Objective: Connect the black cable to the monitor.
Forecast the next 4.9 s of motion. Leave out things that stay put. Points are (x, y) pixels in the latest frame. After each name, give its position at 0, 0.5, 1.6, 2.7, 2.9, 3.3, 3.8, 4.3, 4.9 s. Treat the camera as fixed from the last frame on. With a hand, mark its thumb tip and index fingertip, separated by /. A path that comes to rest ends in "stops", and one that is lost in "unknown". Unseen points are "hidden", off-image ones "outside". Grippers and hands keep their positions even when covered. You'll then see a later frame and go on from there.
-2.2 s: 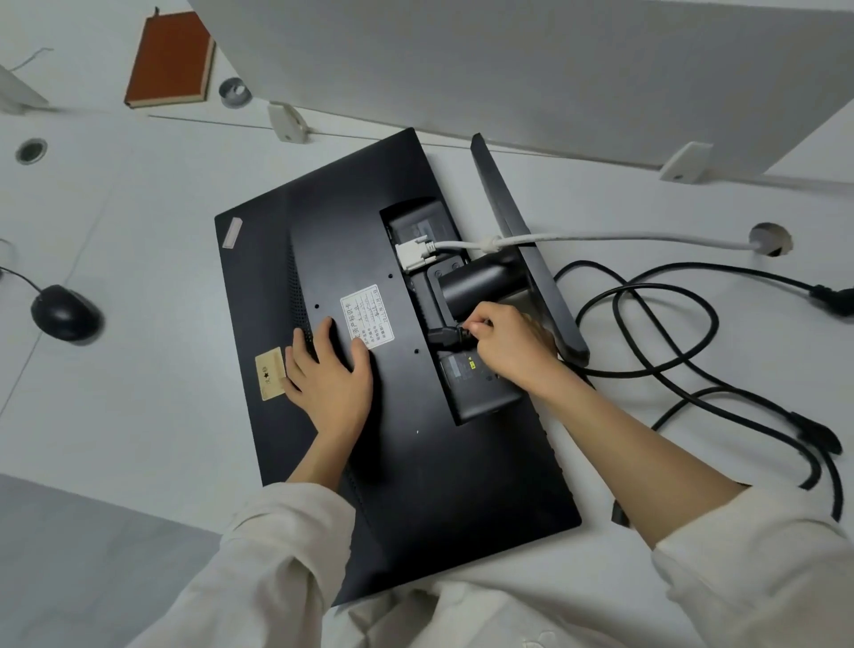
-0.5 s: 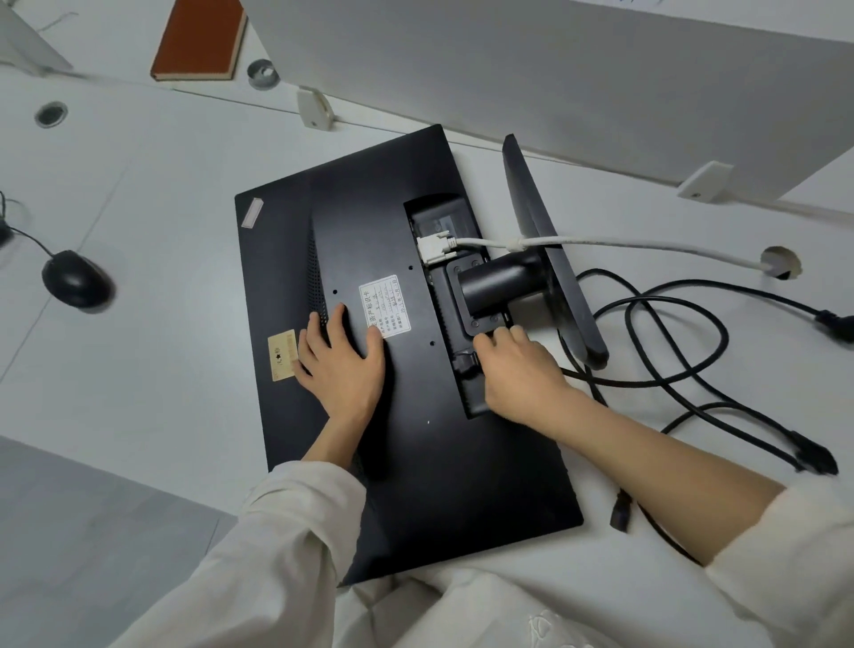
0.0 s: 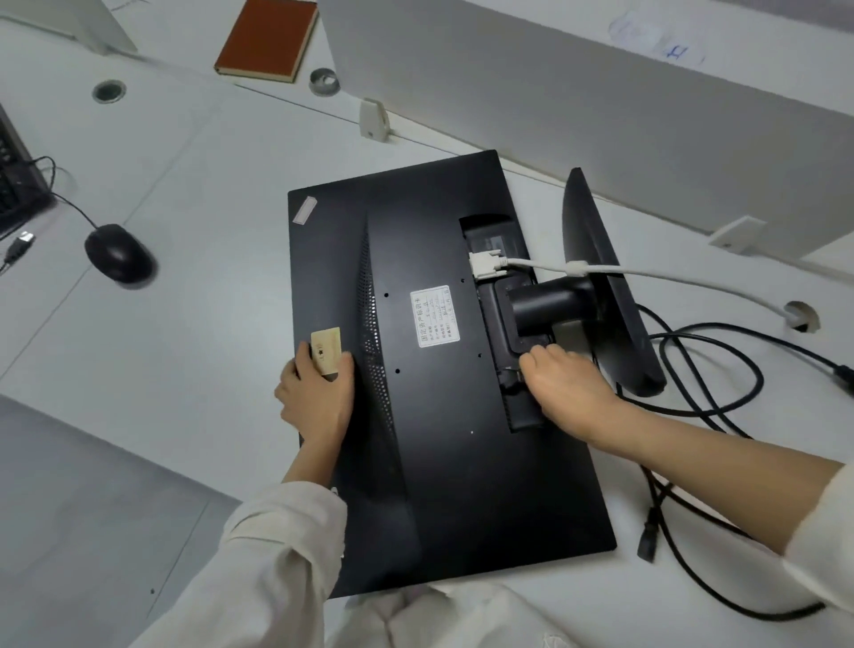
black monitor power cable: (687, 394) (682, 394) (762, 407) outside outside outside outside outside outside
black computer power cable: (707, 588) (707, 588) (707, 588) (707, 588) (707, 588) (707, 588) (707, 588) outside (845, 394)
left hand: (344, 353)/(301, 345) (359, 345)/(303, 344) (706, 417)/(686, 387) (831, 222)/(812, 242) outside outside outside outside outside
right hand: (585, 413)/(553, 389) (545, 370)/(528, 365) (772, 407)/(736, 395) outside outside outside outside (831, 474)/(812, 466) outside

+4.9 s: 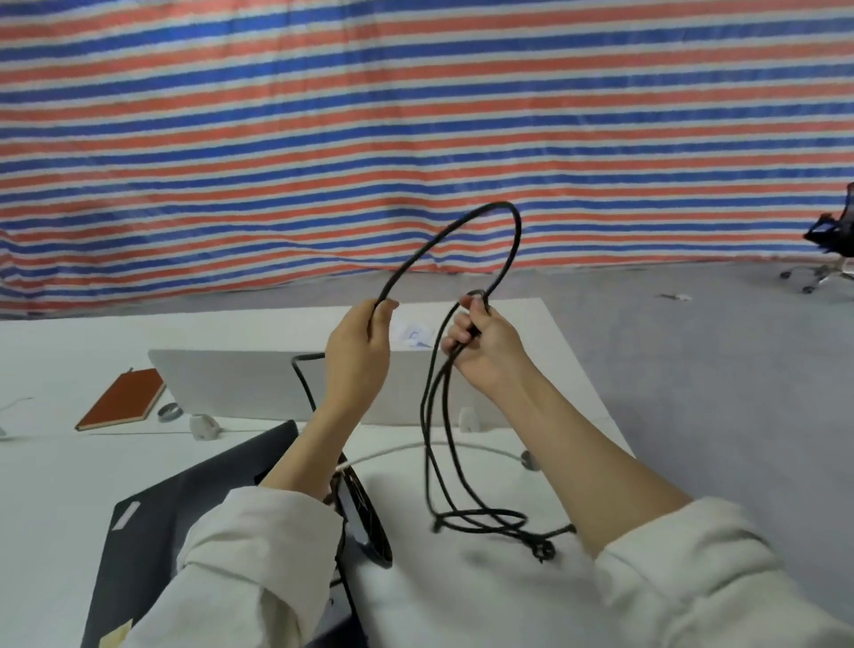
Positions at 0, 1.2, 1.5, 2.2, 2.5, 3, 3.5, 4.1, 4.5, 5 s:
black monitor power cable: (500, 274) (400, 246) (379, 170) (403, 273) (386, 327) (393, 309) (391, 309) (389, 311) (389, 315) (414, 303)
black computer power cable: (467, 501) (505, 545) stops
left hand: (380, 302)/(395, 302) (308, 259)/(323, 272) (311, 292)/(250, 258) (421, 288)/(430, 283) (432, 342)/(427, 333) (467, 397)/(457, 392) (466, 400)/(459, 403) (416, 389)/(419, 370) (387, 389)/(379, 355) (385, 371)/(372, 324)
right hand: (470, 304)/(460, 306) (452, 384)/(455, 399) (456, 318)/(452, 337) (451, 389)/(445, 397) (542, 390)/(543, 395) (553, 432)/(545, 433) (548, 442)/(545, 449) (507, 408)/(510, 406) (459, 364)/(462, 376) (496, 369)/(508, 393)

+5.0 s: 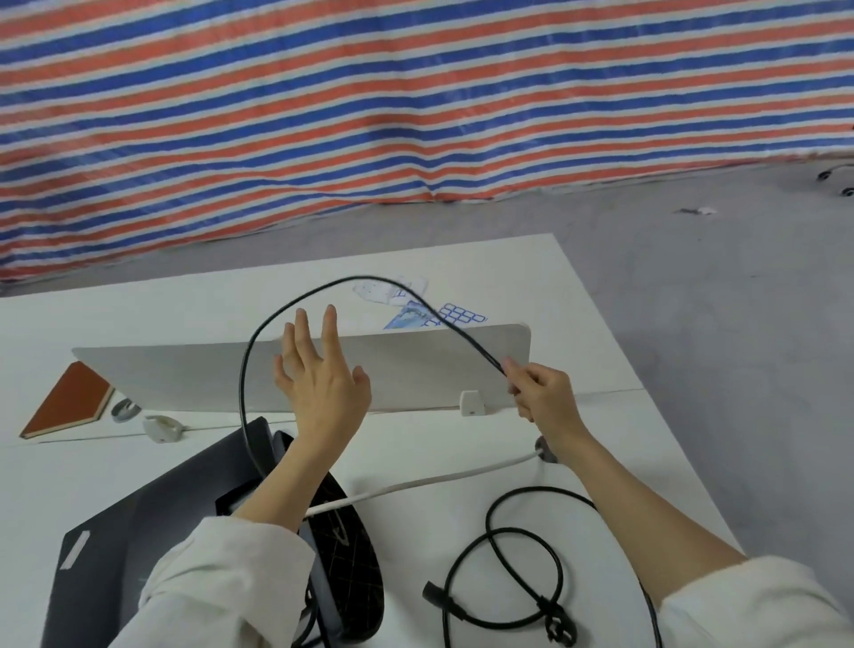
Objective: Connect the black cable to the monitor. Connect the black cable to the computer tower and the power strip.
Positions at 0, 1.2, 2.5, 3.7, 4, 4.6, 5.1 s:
black monitor power cable: (380, 279) (399, 334) outside stops
left hand: (354, 369)/(329, 310) (322, 388)/(290, 339) (466, 478)/(462, 433) outside outside (500, 613)/(501, 600) (514, 542)/(521, 526)
right hand: (503, 360)/(520, 393) (511, 423)/(513, 395) (569, 517)/(565, 486) outside outside outside (494, 625)/(491, 609)

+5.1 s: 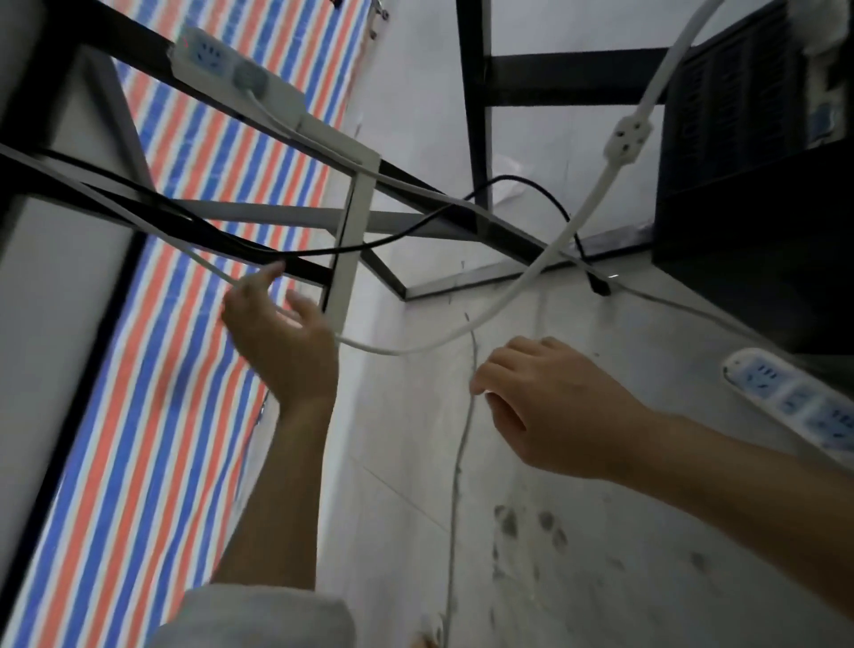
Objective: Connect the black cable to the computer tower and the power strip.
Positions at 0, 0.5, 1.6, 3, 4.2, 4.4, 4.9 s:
black monitor power cable: (360, 247) (361, 283) (493, 417) (788, 258) outside outside outside
white power strip with blue sockets: (798, 401) (798, 401) hidden (813, 411) outside outside outside
left hand: (291, 290)/(274, 267) (390, 269)/(382, 270) (589, 464)/(523, 484) outside/(852, 453) outside outside outside
right hand: (493, 399)/(477, 399) (565, 357)/(533, 324) outside/(822, 273) outside outside outside outside

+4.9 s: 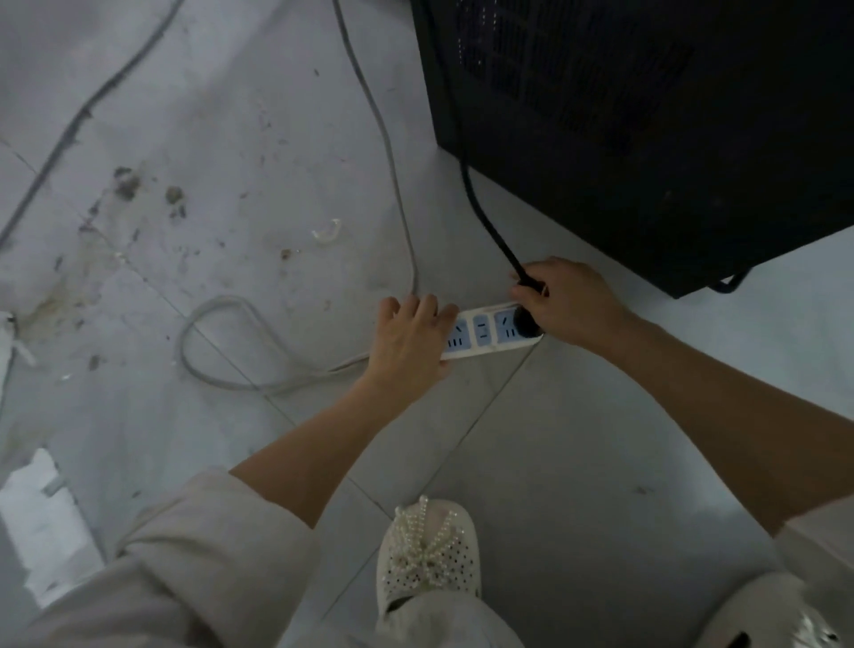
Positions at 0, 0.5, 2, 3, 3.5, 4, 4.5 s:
black monitor power cable: (464, 167) (460, 154) (464, 120) hidden hidden hidden hidden
white power strip with blue sockets: (478, 331) (480, 329) (481, 320) (472, 301) (459, 304) stops
left hand: (439, 375)/(438, 319) (446, 355)/(443, 303) (462, 350)/(446, 303) (499, 291)/(461, 275) (700, 353)/(633, 301) unknown
right hand: (508, 279)/(511, 276) (502, 315)/(525, 282) (503, 307)/(522, 302) (561, 355)/(548, 300) outside unknown

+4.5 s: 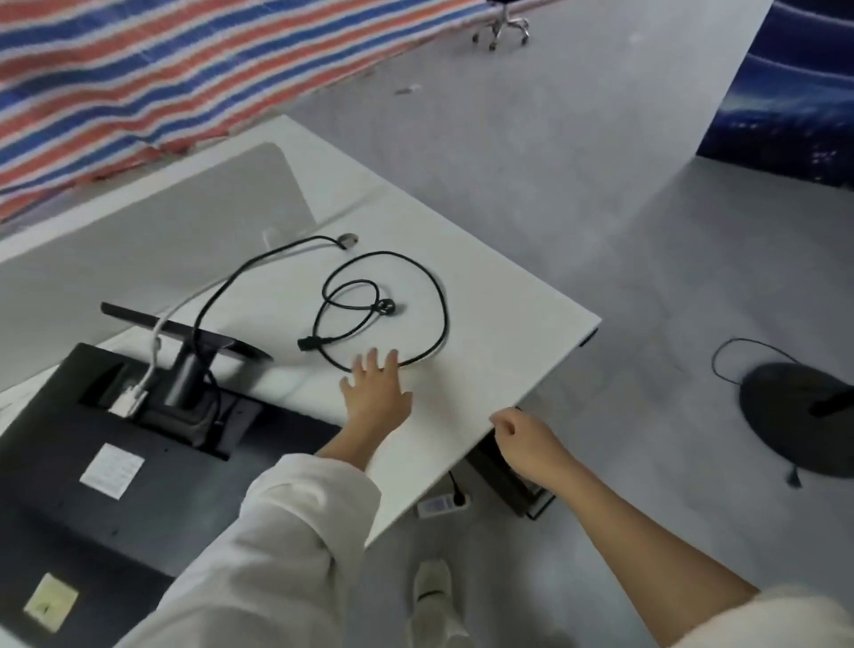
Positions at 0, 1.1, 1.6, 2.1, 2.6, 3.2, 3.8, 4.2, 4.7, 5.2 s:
black computer power cable: (378, 307) (593, 397) (678, 573) (647, 605) (598, 590) (530, 557) (515, 526) (509, 523) (504, 521) (503, 519)
left hand: (410, 390)/(391, 347) (599, 398)/(604, 400) (655, 515)/(659, 520) (587, 555)/(592, 563) (591, 503)/(591, 511) (548, 470)/(550, 484) (557, 453)/(552, 452) (550, 436)/(545, 431) (552, 439)/(541, 435) (555, 442)/(544, 436)
right hand: (499, 420)/(490, 414) (633, 439)/(633, 454) (738, 622)/(726, 627) (680, 601)/(663, 595) (594, 601)/(590, 613) (552, 542)/(549, 533) (569, 450)/(565, 456) (566, 458)/(572, 443) stops

